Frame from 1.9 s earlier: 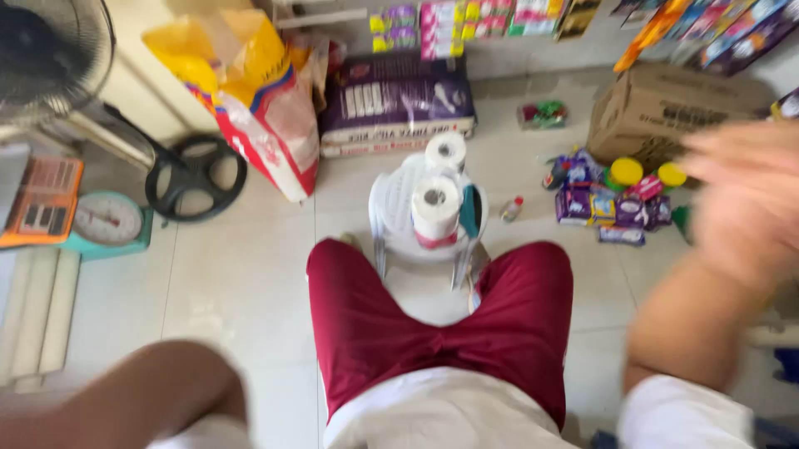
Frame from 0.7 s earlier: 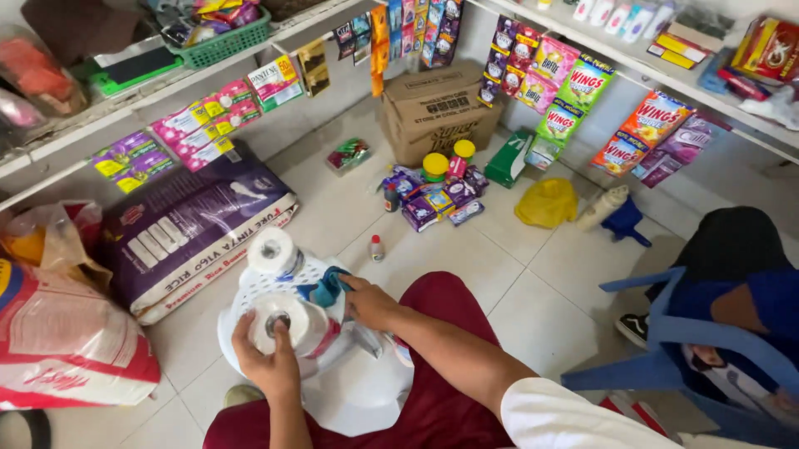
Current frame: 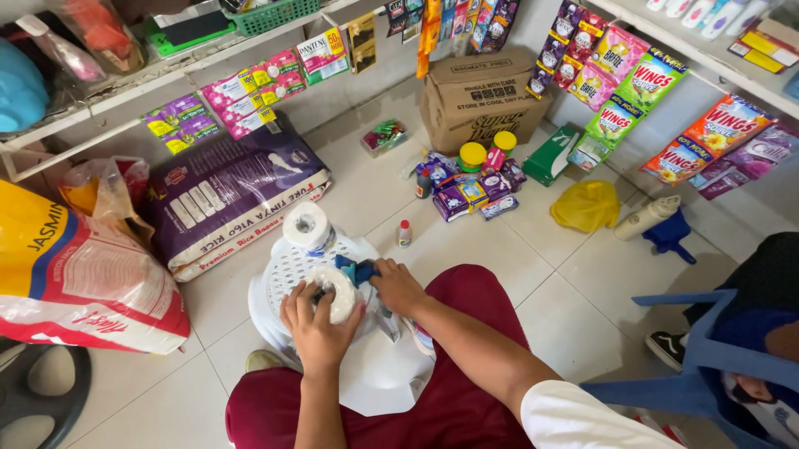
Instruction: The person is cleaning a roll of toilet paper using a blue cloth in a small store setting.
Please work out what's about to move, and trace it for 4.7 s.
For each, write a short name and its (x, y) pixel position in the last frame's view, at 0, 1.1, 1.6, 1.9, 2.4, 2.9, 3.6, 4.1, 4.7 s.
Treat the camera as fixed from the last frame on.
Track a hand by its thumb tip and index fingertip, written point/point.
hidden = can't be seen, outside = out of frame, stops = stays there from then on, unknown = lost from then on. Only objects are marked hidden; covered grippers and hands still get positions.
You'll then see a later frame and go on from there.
white toilet paper roll in blue-label wrapper: (330, 294) (448, 339) (429, 330) (439, 321) (440, 311) stops
blue cloth: (357, 269) (477, 312) (467, 306) (487, 283) (457, 291) (448, 299) (460, 289) (452, 298) (454, 295)
left hand: (360, 302)/(333, 292) (427, 323)/(427, 305) (423, 367)/(410, 290) (432, 339)/(418, 292) (458, 350)/(428, 280) (450, 350)/(432, 284) (456, 350)/(430, 286) (461, 351)/(433, 289) (460, 346)/(430, 282)
right hand: (380, 291)/(376, 285) (467, 325)/(463, 316) (443, 308)/(448, 304) (475, 290)/(478, 274) (441, 313)/(440, 297) (435, 320)/(437, 287) (447, 303)/(454, 288) (438, 314)/(441, 300) (441, 311)/(442, 279)

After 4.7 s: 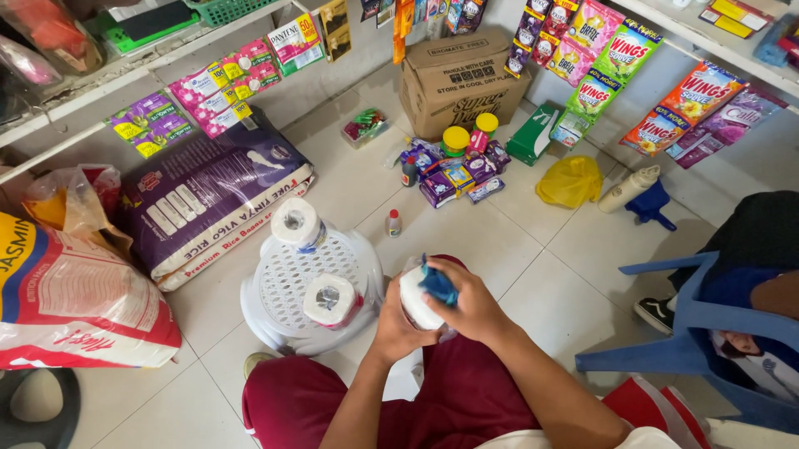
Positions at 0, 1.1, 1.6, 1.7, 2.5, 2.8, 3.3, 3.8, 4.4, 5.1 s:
blue cloth: (438, 284) (431, 301) (444, 275) (445, 275) (448, 270) stops
left hand: (448, 333)/(414, 272) (444, 338)/(413, 277) (446, 335)/(412, 275) (446, 334)/(412, 274) (445, 329)/(405, 270) (447, 327)/(404, 271) (443, 328)/(391, 261) (441, 331)/(401, 270) (439, 330)/(401, 279) (439, 327)/(405, 274)
right hand: (427, 301)/(425, 268) (425, 317)/(424, 290) (432, 289)/(434, 275) (433, 286)/(435, 276) (438, 275)/(434, 269) stops

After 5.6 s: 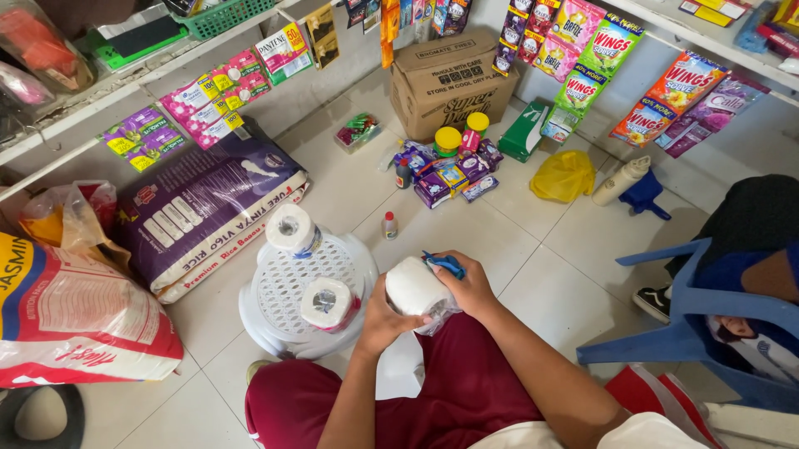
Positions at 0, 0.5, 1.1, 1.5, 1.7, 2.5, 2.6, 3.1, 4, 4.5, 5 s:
white toilet paper roll in blue-label wrapper: (417, 289) (416, 289) (416, 288) (415, 284) (421, 284) (432, 300) (432, 298) (434, 304) (432, 309) (431, 308) (434, 300)
blue cloth: (444, 264) (445, 264) (446, 263) (447, 262) (451, 261) (439, 280) (444, 276) (437, 312) (430, 266) (438, 289) (436, 303)
left hand: (436, 323)/(404, 274) (437, 323)/(404, 272) (438, 320)/(398, 268) (434, 307)/(389, 270) (437, 307)/(395, 265) (455, 336)/(408, 267) (454, 334)/(411, 269) (460, 343)/(437, 286) (454, 331)/(416, 277) (455, 335)/(422, 283) (452, 332)/(416, 277)
right hand: (434, 270)/(432, 263) (434, 269)/(432, 262) (435, 269)/(432, 262) (436, 269)/(433, 262) (439, 269)/(437, 260) (429, 295)/(421, 271) (434, 291)/(427, 268) (435, 333)/(422, 308) (425, 315)/(418, 299) (433, 313)/(425, 302) (429, 331)/(418, 313)

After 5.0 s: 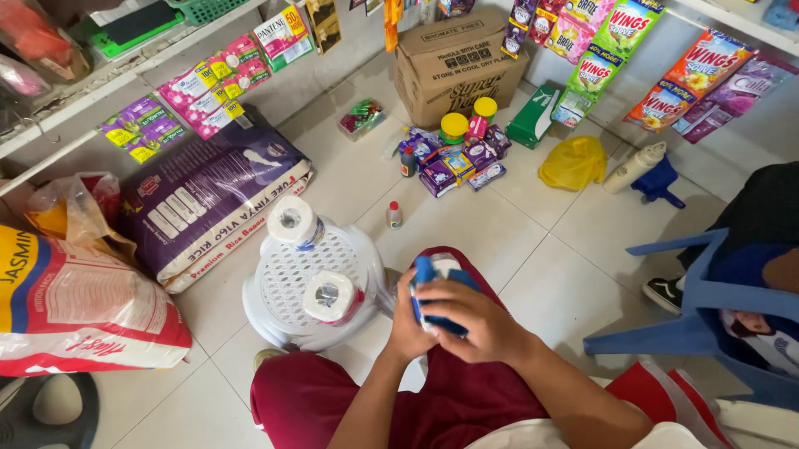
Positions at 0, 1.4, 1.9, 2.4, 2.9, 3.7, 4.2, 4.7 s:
white toilet paper roll in blue-label wrapper: (437, 294) (430, 291) (424, 290) (423, 291) (434, 298) (430, 293) (431, 301) (420, 283)
blue cloth: (438, 299) (455, 277) (426, 269) (433, 283) (426, 272) (440, 272) (431, 267) (436, 280)
left hand: (456, 326)/(419, 271) (449, 322)/(412, 268) (447, 318)/(409, 267) (445, 317)/(408, 268) (449, 326)/(417, 270) (443, 318)/(413, 261) (444, 330)/(416, 268) (436, 310)/(397, 258)
right hand: (431, 328)/(420, 309) (443, 286)/(463, 292) (426, 291)/(418, 259) (427, 306)/(426, 280) (433, 282)/(423, 265) (445, 291)/(434, 272) (454, 277)/(429, 264) (450, 299)/(429, 281)

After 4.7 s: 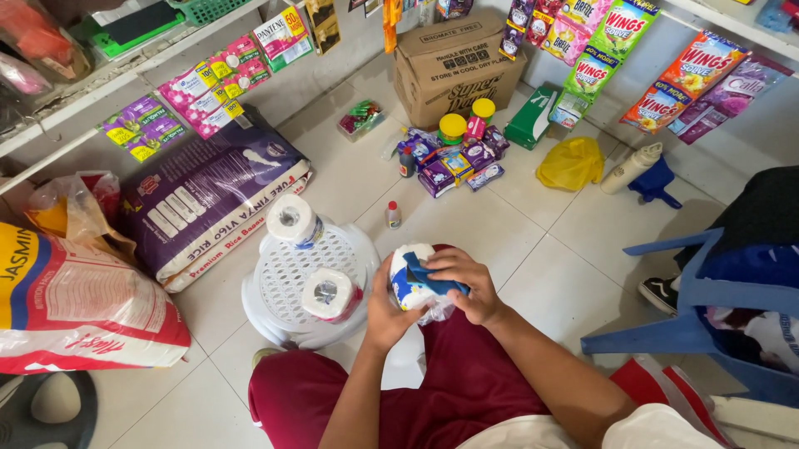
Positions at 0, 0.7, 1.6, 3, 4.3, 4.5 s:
white toilet paper roll in blue-label wrapper: (417, 279) (423, 290) (409, 275) (398, 272) (412, 279) (419, 269)
blue cloth: (433, 276) (428, 255) (429, 275) (421, 269) (435, 270) (448, 256)
left hand: (433, 306)/(394, 254) (436, 321)/(410, 263) (429, 299)/(387, 256) (422, 295)/(378, 254) stops
right hand: (446, 295)/(426, 277) (439, 268)/(422, 254) (434, 294)/(420, 272) (421, 296)/(413, 262) (427, 308)/(418, 245) (435, 292)/(432, 234)

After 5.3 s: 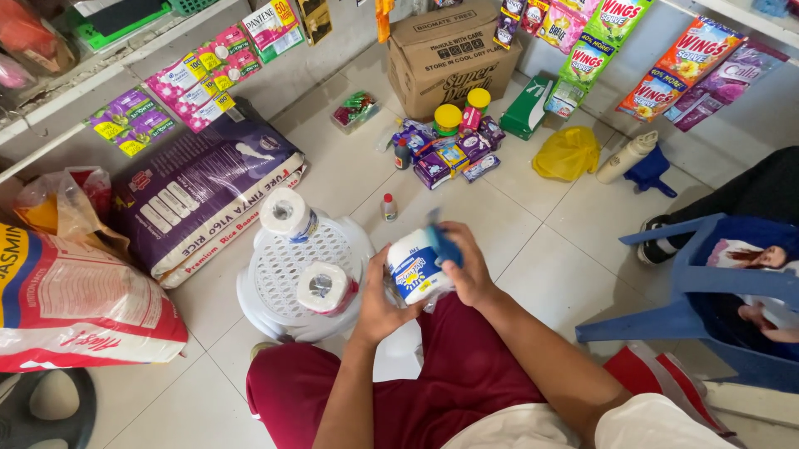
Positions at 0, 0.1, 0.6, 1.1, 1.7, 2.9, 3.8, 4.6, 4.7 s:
blue cloth: (443, 244) (427, 253) (437, 231) (438, 239) (440, 251) (438, 255) (436, 246) (423, 255) (423, 250)
right hand: (445, 263)/(441, 241) (437, 275)/(426, 254) (441, 246)/(435, 239) (437, 254)/(432, 247) (436, 258)/(439, 266) (430, 260)/(437, 271) (430, 257)/(435, 267) (424, 266)/(423, 265) (425, 262)/(425, 262)

